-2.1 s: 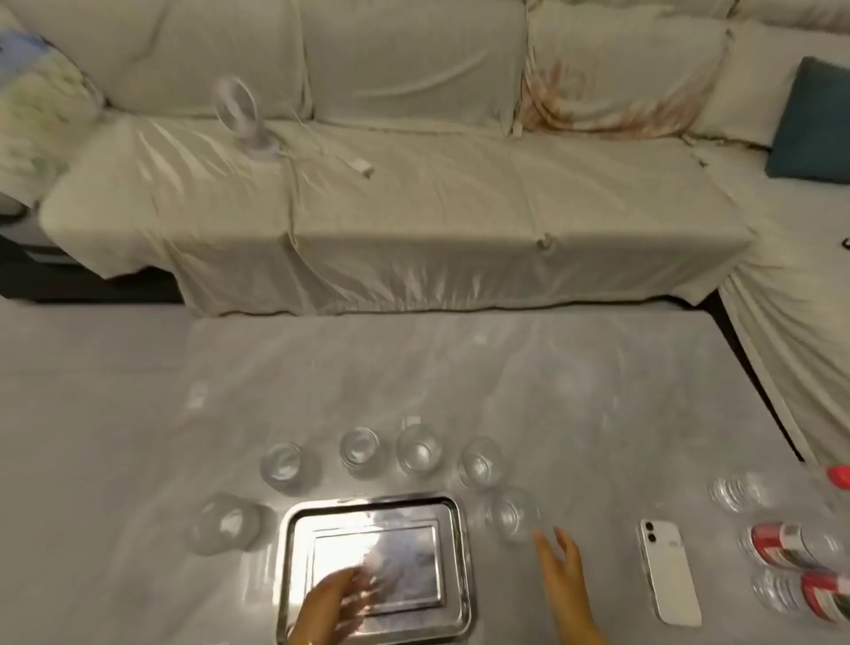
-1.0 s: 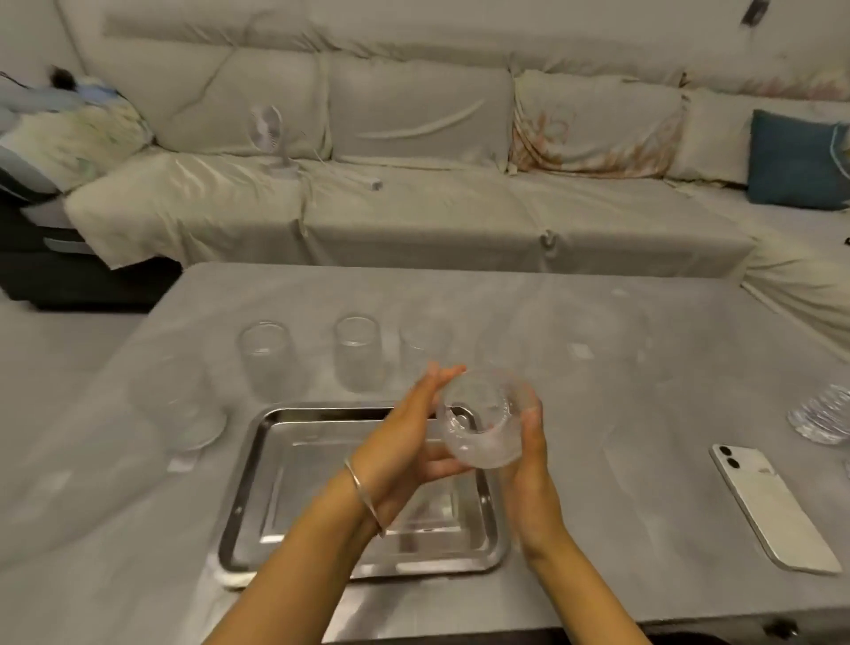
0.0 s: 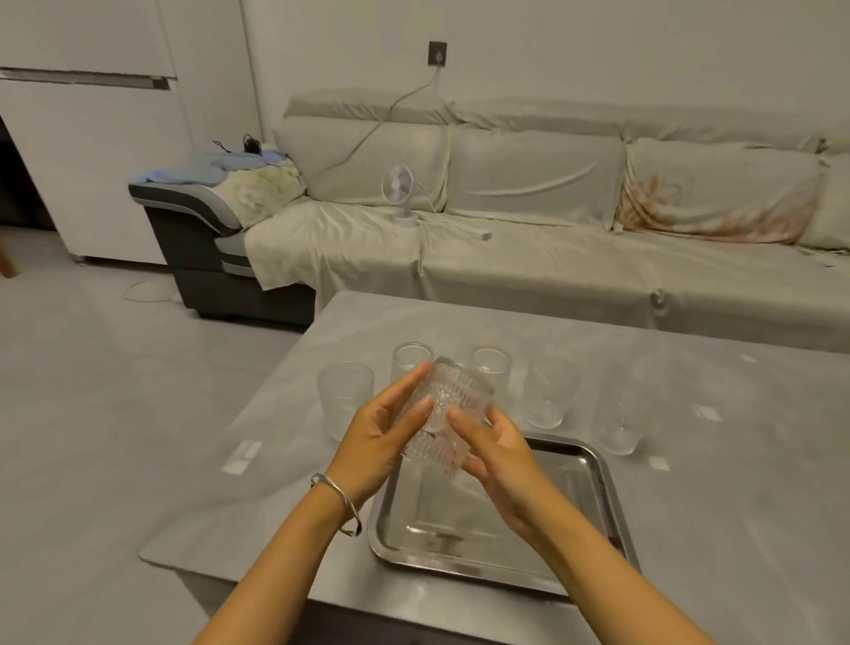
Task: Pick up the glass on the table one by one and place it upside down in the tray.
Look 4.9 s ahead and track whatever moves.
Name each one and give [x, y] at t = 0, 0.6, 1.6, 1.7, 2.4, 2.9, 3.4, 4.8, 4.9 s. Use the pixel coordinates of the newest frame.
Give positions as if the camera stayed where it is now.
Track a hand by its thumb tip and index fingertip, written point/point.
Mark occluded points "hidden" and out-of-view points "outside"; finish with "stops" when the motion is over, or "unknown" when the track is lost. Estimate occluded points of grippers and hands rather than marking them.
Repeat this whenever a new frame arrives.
ribbed clear glass: [446, 415] [455, 427] [438, 437] [438, 437] [442, 445] [442, 445] [436, 438] stops
ribbed clear glass: [345, 398] [345, 398] [345, 398] [345, 398] [359, 348] [509, 371] [532, 412] [496, 445] [497, 444]
left hand: [430, 405]/[436, 368] [400, 458]/[385, 425] [358, 410]/[339, 398] [359, 400]/[324, 377] [381, 345]/[349, 316] [506, 363]/[483, 332] [455, 412]/[425, 381] [454, 418]/[436, 395] [448, 411]/[430, 391]
right hand: [441, 421]/[447, 394] [432, 443]/[463, 397] [430, 418]/[439, 397] [429, 415]/[435, 397] [452, 384]/[464, 361] [539, 361]/[514, 350] [504, 421]/[537, 375] [486, 419]/[502, 392] [490, 413]/[501, 389]

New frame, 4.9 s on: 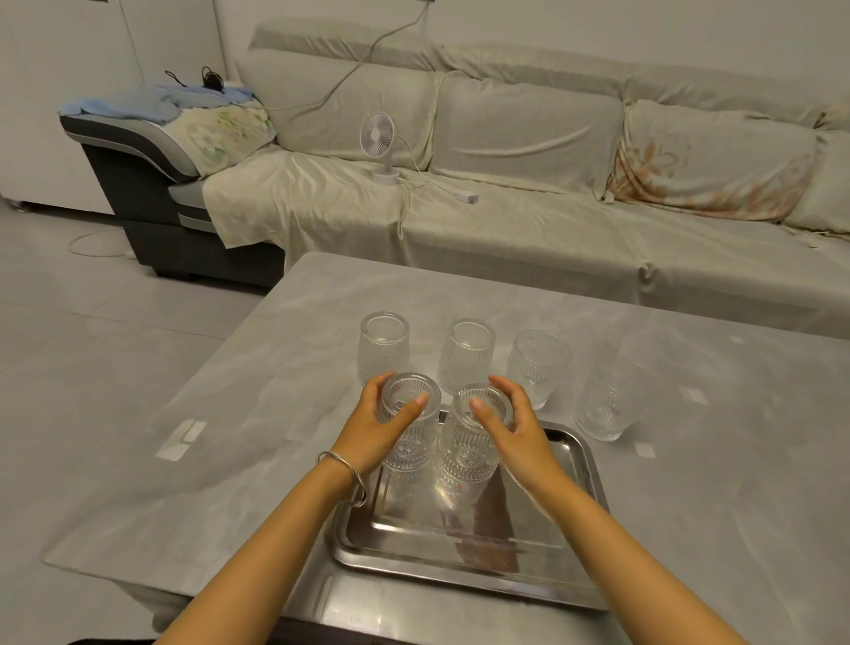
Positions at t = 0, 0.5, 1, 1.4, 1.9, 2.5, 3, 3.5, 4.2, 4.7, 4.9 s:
ribbed clear glass: [384, 346] [386, 342] [398, 286] [517, 306] [589, 416] [566, 444] [551, 445] stops
ribbed clear glass: [611, 398] [611, 398] [611, 398] [611, 398] [611, 398] [611, 398] [611, 398] [611, 398] [614, 398] [624, 319] [538, 350]
left hand: [421, 395]/[402, 370] [406, 343]/[377, 311] [417, 279]/[393, 248] [547, 273]/[519, 233] [567, 381]/[548, 337] [493, 442]/[475, 377] [494, 441]/[476, 377] [498, 442]/[478, 375] [550, 377]/[533, 355] [575, 332]/[571, 329] [497, 341]/[494, 331]
right hand: [470, 399]/[483, 371] [464, 329]/[470, 313] [471, 304]/[470, 289] [512, 327]/[511, 269] [589, 440]/[591, 374] [547, 463]/[576, 411] [533, 466]/[561, 411] [536, 466]/[560, 403] [595, 386]/[633, 348] [681, 318]/[654, 292] [574, 372]/[561, 341]

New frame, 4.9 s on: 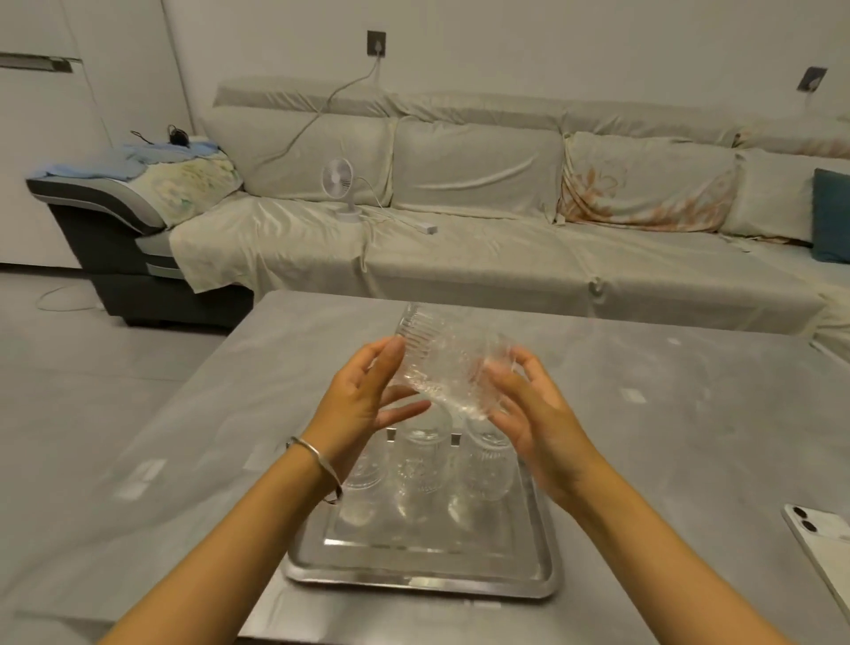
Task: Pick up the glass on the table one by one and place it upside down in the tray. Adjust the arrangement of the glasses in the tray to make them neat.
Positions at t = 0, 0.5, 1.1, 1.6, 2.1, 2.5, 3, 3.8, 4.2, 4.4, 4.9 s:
ribbed clear glass: [452, 359] [344, 473] [344, 500] [348, 500] [346, 509] stops
ribbed clear glass: [418, 370] [418, 370] [418, 370] [418, 370] [418, 370] [418, 370] [420, 374] [415, 373] [422, 462] [425, 483] [425, 506]
left hand: [400, 353]/[412, 346] [332, 476]/[330, 417] [339, 506]/[331, 451] [344, 508]/[334, 453] [323, 368]/[325, 355] [418, 340]/[399, 327] [440, 366]/[418, 334] [445, 384]/[418, 297] [385, 420]/[389, 381] [365, 445]/[371, 409] [376, 468]/[367, 420]
right hand: [471, 374]/[475, 350] [356, 442]/[350, 456] [346, 477]/[342, 490] [351, 481]/[342, 496] [424, 368]/[417, 370] [464, 358]/[488, 340] [462, 366]/[487, 341] [439, 346]/[440, 364] [443, 441]/[442, 446] [439, 462]/[443, 472] [425, 477]/[438, 493]

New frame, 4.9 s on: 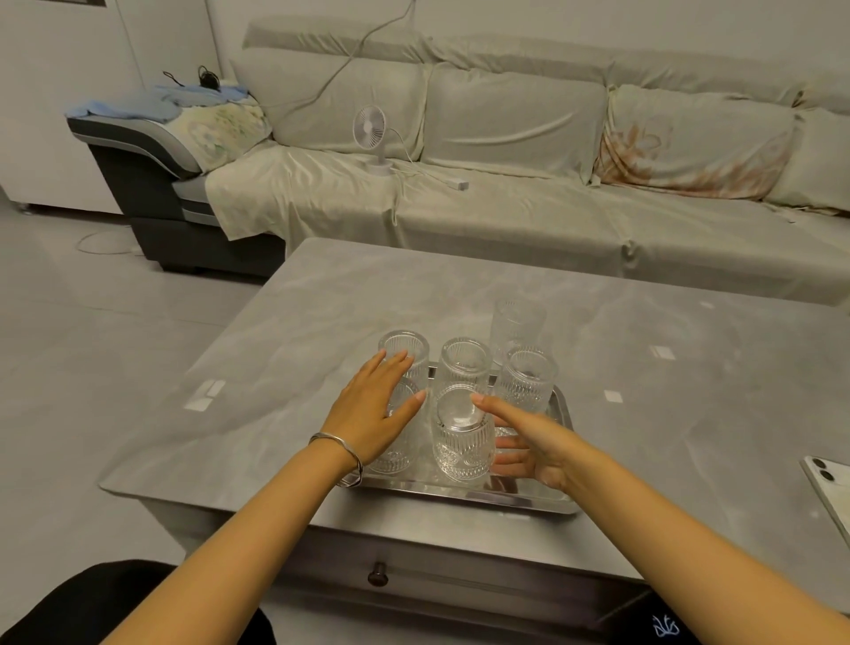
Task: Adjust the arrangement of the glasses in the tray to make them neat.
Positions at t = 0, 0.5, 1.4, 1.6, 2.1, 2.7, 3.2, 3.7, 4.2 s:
ribbed clear glass: [515, 331] [515, 331] [515, 331] [515, 331] [523, 317] [569, 281] [575, 411] [540, 443] [533, 443]
left hand: [423, 393]/[412, 352] [441, 416]/[431, 369] [480, 308]/[472, 293] [515, 310]/[502, 284] [543, 310]/[522, 271] [538, 279]/[528, 253] [477, 407]/[466, 356] [474, 413]/[464, 360] [479, 411]/[465, 348]
right hand: [468, 403]/[475, 422] [467, 405]/[473, 423] [559, 307]/[551, 315] [557, 316]/[551, 323] [554, 315]/[543, 320] [616, 280]/[585, 274] [587, 407]/[584, 352] [529, 442]/[541, 382] [514, 441]/[531, 382]

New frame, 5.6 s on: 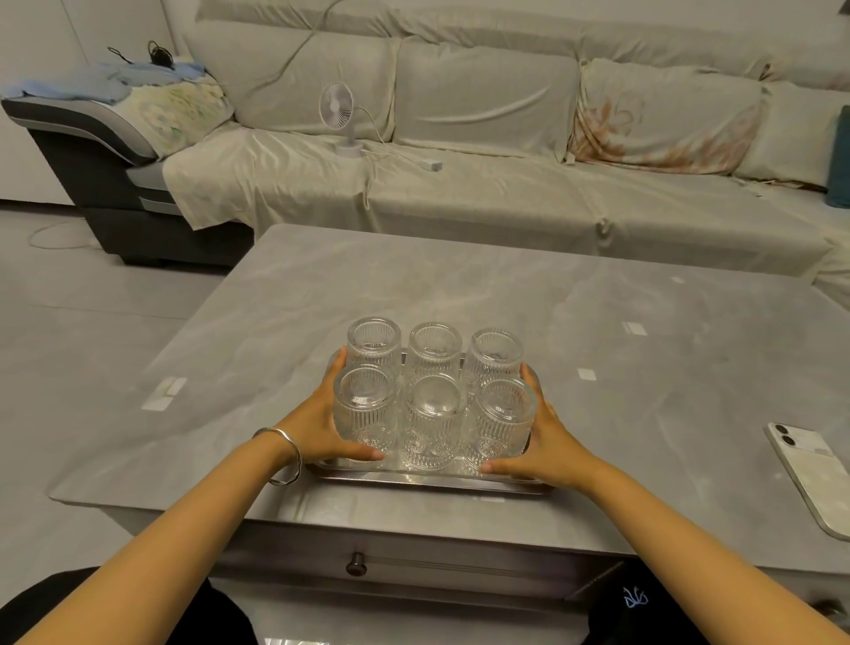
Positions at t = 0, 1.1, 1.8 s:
left hand: [384, 455]/[351, 341] [413, 445]/[430, 365] [419, 429]/[430, 362]
right hand: [475, 467]/[514, 356] [478, 450]/[463, 377] [473, 443]/[458, 378]

